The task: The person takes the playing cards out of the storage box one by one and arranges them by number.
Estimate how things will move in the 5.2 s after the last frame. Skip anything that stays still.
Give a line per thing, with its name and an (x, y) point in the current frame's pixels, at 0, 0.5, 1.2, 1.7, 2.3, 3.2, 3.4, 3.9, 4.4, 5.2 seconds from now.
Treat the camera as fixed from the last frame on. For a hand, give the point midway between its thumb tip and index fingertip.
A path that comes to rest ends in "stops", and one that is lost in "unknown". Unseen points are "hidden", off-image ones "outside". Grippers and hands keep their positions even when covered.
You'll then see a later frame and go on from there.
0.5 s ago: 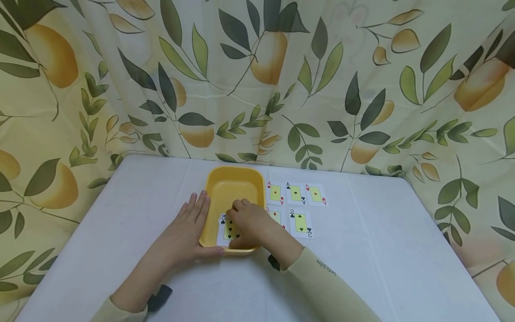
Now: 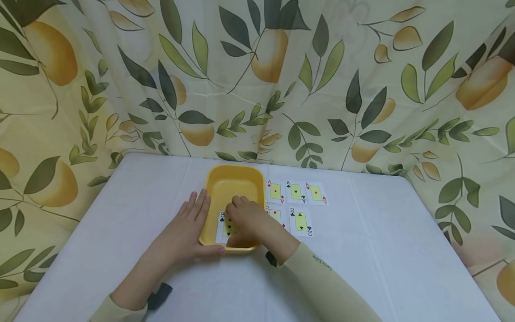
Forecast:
three of spades playing card: (229, 228) (225, 228) (227, 225) (248, 219) (227, 225) (225, 225) (223, 226) (234, 216) (265, 213) (277, 248)
right hand: (236, 228) (229, 228) (230, 227) (252, 220) (244, 223) (231, 229) (230, 227) (239, 217) (273, 213) (284, 247)

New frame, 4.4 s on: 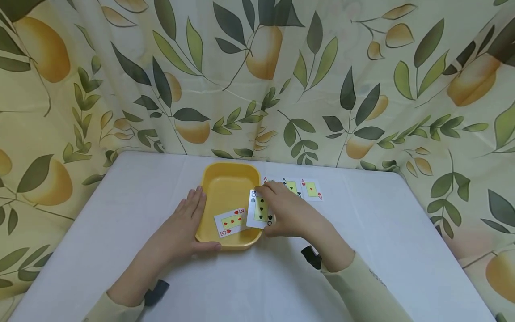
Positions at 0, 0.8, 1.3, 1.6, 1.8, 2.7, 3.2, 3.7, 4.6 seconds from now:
three of spades playing card: (261, 209) (273, 244) (270, 243) (270, 249) stops
three of hearts playing card: (231, 222) (231, 222) (231, 222) (231, 222) (231, 222) (231, 222) (218, 220) stops
right hand: (269, 209) (280, 243) (276, 241) (275, 248) (277, 248) (244, 226) (229, 232) (224, 226) (227, 223)

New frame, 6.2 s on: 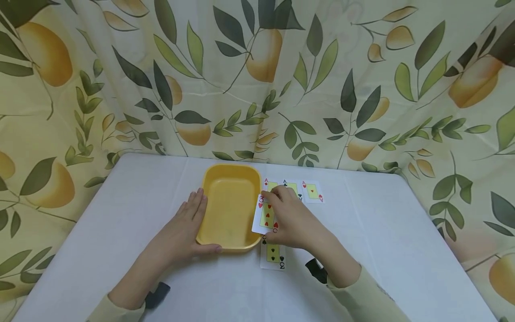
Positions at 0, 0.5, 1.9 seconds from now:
three of hearts playing card: (267, 216) (283, 225) (300, 246)
right hand: (272, 214) (288, 224) (304, 246)

